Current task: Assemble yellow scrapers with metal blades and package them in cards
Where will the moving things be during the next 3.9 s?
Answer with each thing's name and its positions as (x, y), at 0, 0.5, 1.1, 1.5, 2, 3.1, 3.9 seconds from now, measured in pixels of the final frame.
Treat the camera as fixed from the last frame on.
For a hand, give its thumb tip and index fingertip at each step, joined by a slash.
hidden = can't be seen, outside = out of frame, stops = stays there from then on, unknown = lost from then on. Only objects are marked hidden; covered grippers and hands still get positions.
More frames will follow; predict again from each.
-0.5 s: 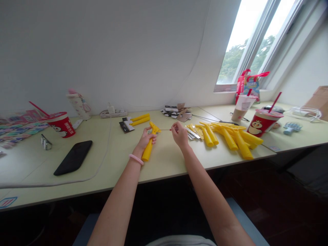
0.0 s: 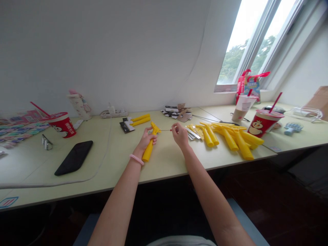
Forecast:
small screwdriver: (171, 130) (171, 131) (176, 127) (174, 132) (176, 133) (176, 133) hidden
left hand: (157, 137)/(153, 128) (158, 137)/(154, 128) (155, 135)/(150, 126) (154, 134)/(149, 126) (154, 134)/(148, 126) (153, 133)/(148, 125) (160, 139)/(158, 130)
right hand: (174, 128)/(172, 128) (174, 128)/(172, 129) (177, 127)/(174, 126) (175, 133)/(172, 132) (161, 132)/(161, 134) (160, 132)/(159, 133) (164, 128)/(164, 130)

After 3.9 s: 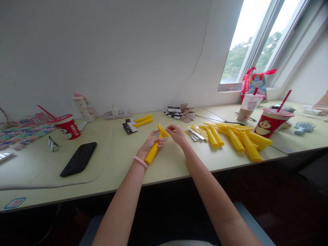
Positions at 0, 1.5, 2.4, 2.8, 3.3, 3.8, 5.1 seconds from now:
small screwdriver: hidden (176, 133) (176, 127) (175, 126) (174, 127) stops
right hand: (167, 129)/(167, 130) (177, 129)/(175, 130) (179, 124)/(180, 126) (179, 124)/(179, 125) (178, 125)/(178, 125) (178, 125)/(178, 129) (180, 125)/(178, 128)

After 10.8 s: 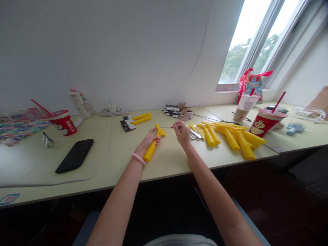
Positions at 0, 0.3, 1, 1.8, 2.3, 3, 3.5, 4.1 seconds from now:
yellow scraper: (153, 145) (153, 145) (151, 141) (153, 139) (150, 131) (153, 129) (158, 132) (164, 136)
black and white packaging card: hidden hidden hidden (184, 107) (167, 149) (170, 131) (171, 139) (165, 131)
left hand: (162, 138)/(160, 128) (161, 138)/(159, 128) (157, 133)/(154, 125) (153, 129)/(156, 128) (144, 125)/(146, 124) (152, 125)/(153, 127) (156, 128)/(156, 129) (160, 130)/(161, 130)
right hand: (174, 124)/(174, 127) (176, 123)/(174, 126) (175, 131)/(174, 131) (185, 110)/(187, 107) (174, 142)/(170, 138) (175, 130)/(174, 127) (174, 135)/(174, 133) (172, 131)/(171, 128)

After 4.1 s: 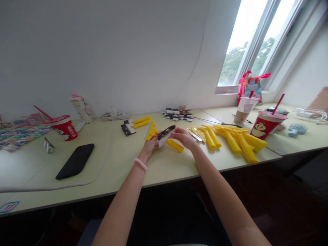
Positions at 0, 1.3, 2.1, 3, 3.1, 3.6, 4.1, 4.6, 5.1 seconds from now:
yellow scraper: (165, 139) (169, 143) (164, 132) (141, 129) (141, 129) (140, 127) stops
black and white packaging card: (166, 135) (159, 136) (153, 132) (129, 132) (130, 132) (127, 132) (127, 128) stops
yellow scraper: (247, 148) (247, 148) (247, 148) (247, 148) (247, 148) (247, 148) (247, 148) (246, 147) (242, 133)
left hand: (160, 134)/(161, 133) (157, 135)/(157, 130) (150, 133)/(151, 129) (131, 135)/(131, 132) (136, 137)/(139, 135) (137, 137)/(136, 136) (136, 129)/(134, 129) (136, 130)/(134, 127) (153, 131)/(155, 126)
right hand: (172, 135)/(171, 132) (169, 144)/(168, 129) (171, 135)/(170, 131) (178, 135)/(173, 135) (178, 135)/(172, 135) (176, 135)/(171, 136) (197, 135)/(194, 136) (240, 139)/(246, 135) (236, 135)/(242, 130)

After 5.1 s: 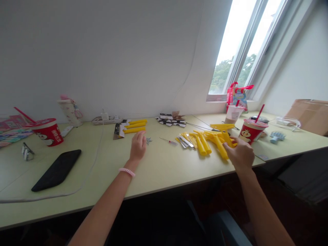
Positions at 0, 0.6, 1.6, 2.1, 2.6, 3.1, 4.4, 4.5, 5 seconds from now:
yellow scraper: (229, 139) (151, 156) (150, 158) (150, 159) (150, 159) (151, 159) (152, 161) stops
metal scraper blade: hidden hidden (184, 131) (174, 129) (176, 129) (175, 131) (155, 139) stops
left hand: (145, 137)/(147, 132) (144, 136)/(148, 139) (154, 139)/(156, 142) (155, 139)/(157, 143) (156, 140)/(157, 144) (156, 140)/(157, 144) (159, 142)/(161, 143) stops
right hand: (224, 141)/(230, 137) (152, 153)/(151, 147) (188, 133)/(187, 135) (170, 135)/(172, 135) (173, 133)/(172, 134) (174, 134)/(172, 133) (161, 143)/(158, 140) stops

